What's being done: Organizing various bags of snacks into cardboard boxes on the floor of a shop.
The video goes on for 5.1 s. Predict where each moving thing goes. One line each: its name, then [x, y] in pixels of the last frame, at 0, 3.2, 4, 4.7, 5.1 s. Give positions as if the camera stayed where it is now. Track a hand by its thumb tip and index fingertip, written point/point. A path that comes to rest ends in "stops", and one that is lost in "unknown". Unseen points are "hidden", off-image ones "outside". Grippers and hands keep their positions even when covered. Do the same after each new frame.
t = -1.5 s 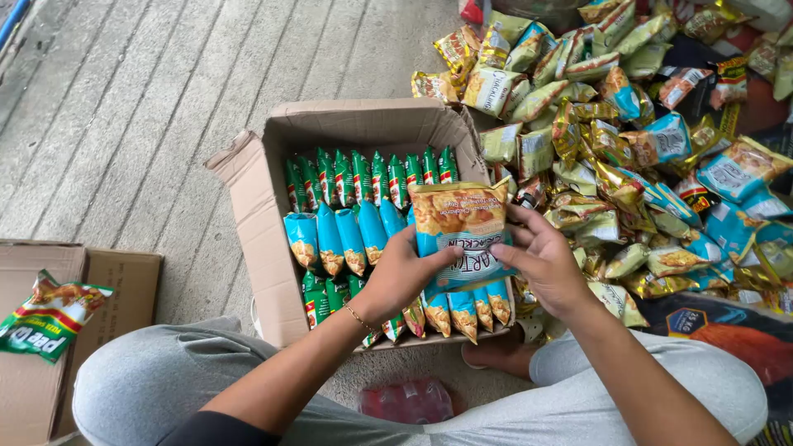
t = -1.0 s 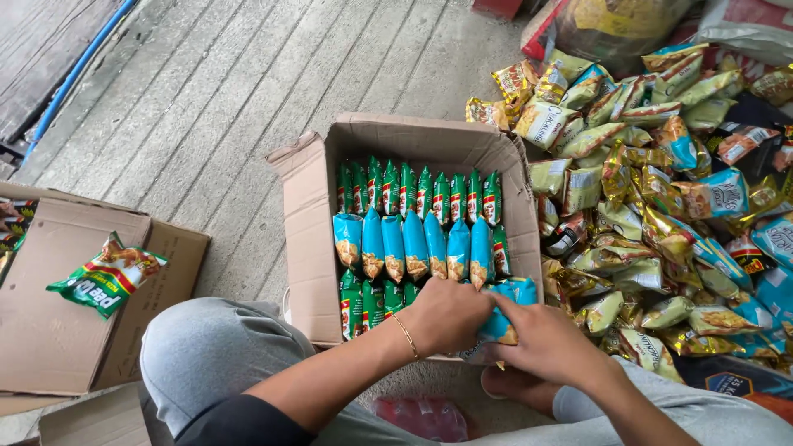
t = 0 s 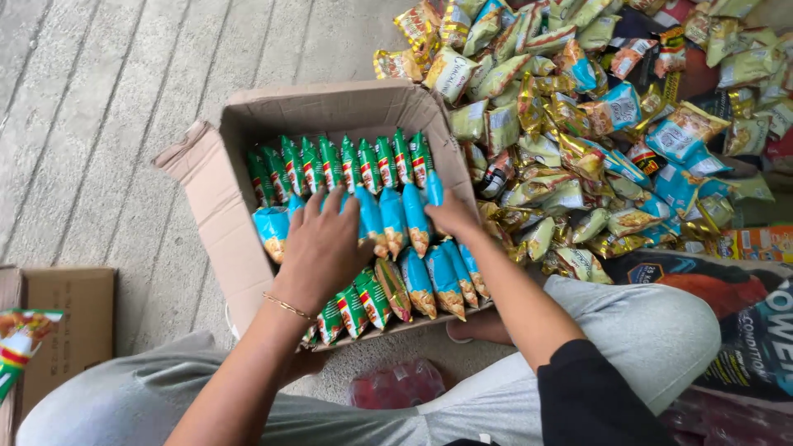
blue Marty's Cracklin' snack bag: hidden [642, 196] [410, 281] [415, 239] [416, 212]
blue Marty's Cracklin' snack bag: hidden [648, 149] [350, 196] [330, 189] [330, 189]
left hand: [372, 238]/[354, 196] [318, 249]/[312, 247] [340, 214]/[313, 191] [396, 237]/[376, 200] [375, 217]/[391, 232]
right hand: [428, 207]/[442, 189] [661, 176]/[667, 175] [384, 258]/[363, 251] [446, 225]/[436, 225] [431, 234]/[438, 179]

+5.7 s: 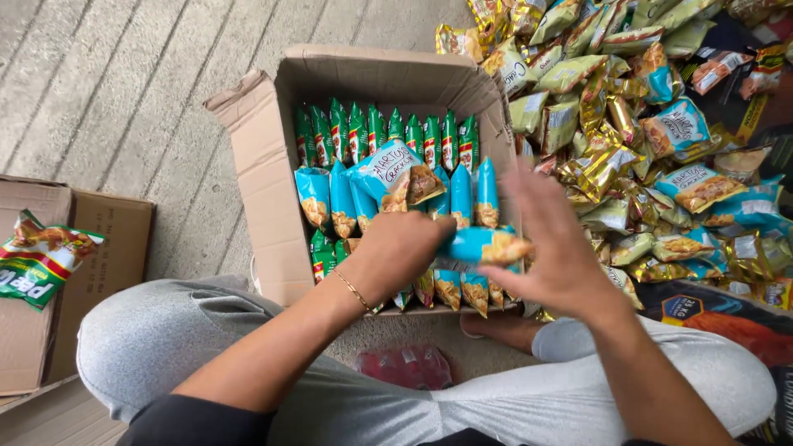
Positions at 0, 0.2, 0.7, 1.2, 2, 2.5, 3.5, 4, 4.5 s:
blue Marty's Cracklin' snack bag: [483, 245] [465, 242] [500, 180] [501, 199] hidden hidden [342, 252] stops
blue Marty's Cracklin' snack bag: [399, 176] [399, 176] [399, 176] [386, 181] [411, 180] [465, 197] hidden hidden [309, 76]
left hand: [432, 244]/[438, 230] [435, 244]/[441, 233] [395, 238]/[393, 220] [380, 230]/[376, 218] [410, 201]/[355, 109] [412, 155]/[420, 199] [108, 80]/[128, 56] [152, 66]/[174, 46] [280, 121]/[180, 64]
right hand: [481, 266]/[507, 177] [476, 250]/[480, 225] [496, 196]/[511, 187] [489, 181]/[505, 168] [454, 179]/[436, 135] [471, 243]/[498, 67] [291, 87]/[257, 67] [277, 87]/[254, 70] [340, 61]/[307, 56]

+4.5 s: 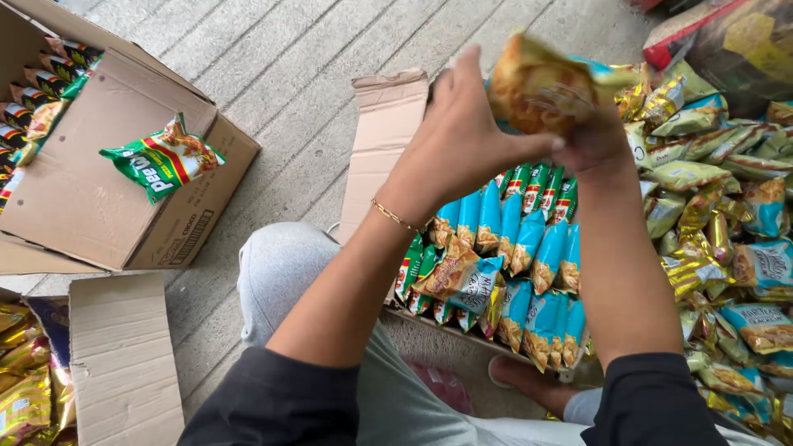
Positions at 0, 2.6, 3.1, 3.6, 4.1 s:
blue Marty's Cracklin' snack bag: [548, 89] [434, 120] stops
blue Marty's Cracklin' snack bag: [461, 276] [504, 134] [501, 109] hidden hidden
left hand: [548, 122]/[484, 42] [524, 142]/[529, 85] [476, 43]/outside [498, 71]/[485, 5] [508, 78]/[498, 17]
right hand: [577, 86]/[537, 70] [522, 224]/[563, 157] [508, 118]/[522, 89] [462, 84]/[440, 64] [426, 113]/[451, 98]

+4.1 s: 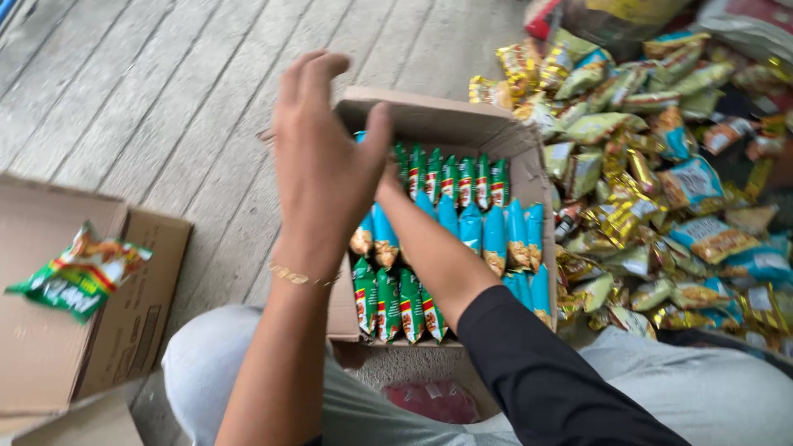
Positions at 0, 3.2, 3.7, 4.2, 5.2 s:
blue Marty's Cracklin' snack bag: hidden [545, 219] [520, 199] [480, 166] [482, 223]
blue Marty's Cracklin' snack bag: hidden [553, 174] [518, 148] [453, 100] [476, 164]
blue Marty's Cracklin' snack bag: hidden [784, 265] [776, 281] [725, 272] [552, 240]
blue Marty's Cracklin' snack bag: hidden [706, 249] [698, 263] [656, 262] [508, 257]
left hand: [381, 109]/[347, 59] [551, 232]/[536, 199] unknown
right hand: [344, 143]/[366, 120] [722, 247]/[733, 255] [720, 275]/[718, 274] unknown

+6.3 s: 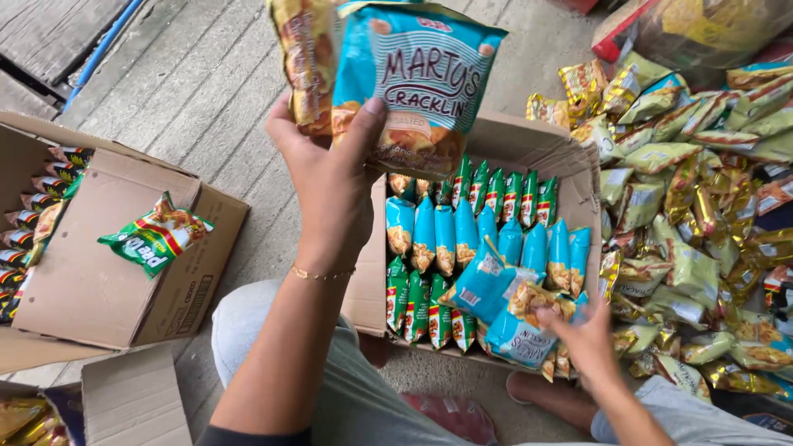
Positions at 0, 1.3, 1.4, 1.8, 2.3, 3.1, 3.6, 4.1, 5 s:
blue Marty's Cracklin' snack bag: [415, 93] [454, 102] [448, 86] [537, 91] [541, 106] [507, 131] [523, 130] [502, 170] [440, 165]
blue Marty's Cracklin' snack bag: [310, 62] [352, 64] [341, 66] [452, 81] [338, 46] [396, 47] [310, 39] [320, 62] [388, 50]
blue Marty's Cracklin' snack bag: [530, 325] [433, 177] stops
left hand: [379, 107]/[313, 84] [408, 106]/[353, 96] [407, 106]/[356, 101] [493, 131]/[433, 121] [358, 94]/[343, 103] [395, 88]/[391, 105] [301, 62]/[337, 77] [270, 57]/[313, 70] [367, 59]/[372, 74]
right hand: [538, 316]/[590, 287] [472, 152]/[461, 141] [499, 150]/[477, 145] [580, 130]/[541, 103] [572, 108]/[560, 84] [506, 176]/[512, 114] [524, 133]/[537, 99] [495, 164]/[508, 161] [441, 194]/[438, 170]

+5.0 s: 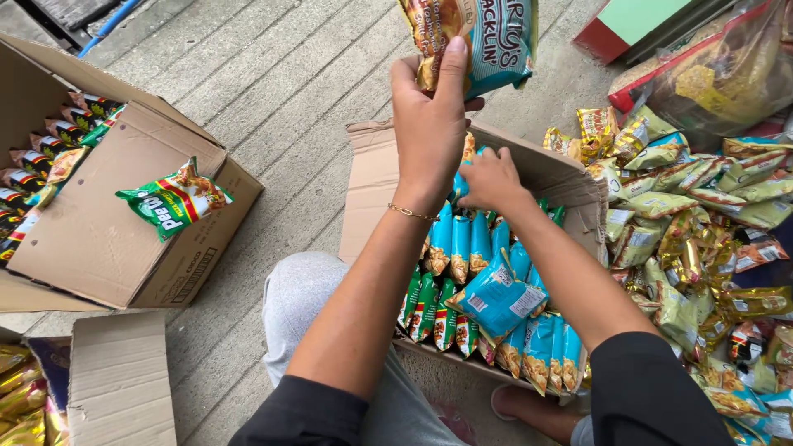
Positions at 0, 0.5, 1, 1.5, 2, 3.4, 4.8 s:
blue Marty's Cracklin' snack bag: [465, 167] [517, 145] [555, 158] [498, 159] [474, 176] [479, 192] [463, 180]
blue Marty's Cracklin' snack bag: [471, 40] [448, 31] [497, 87] outside [402, 24] [438, 26] [443, 6]
left hand: [454, 44]/[445, 62] [445, 40]/[433, 56] [495, 103]/[487, 123] [422, 40]/[399, 63] [407, 36]/[393, 51] [443, 46]/[423, 57] [449, 37]/[430, 51]
right hand: [461, 195]/[462, 172] [551, 127]/[555, 133] [584, 88]/[572, 84] [499, 147]/[536, 118] [472, 156]/[498, 138] [458, 141]/[469, 120] [453, 180]/[509, 150]

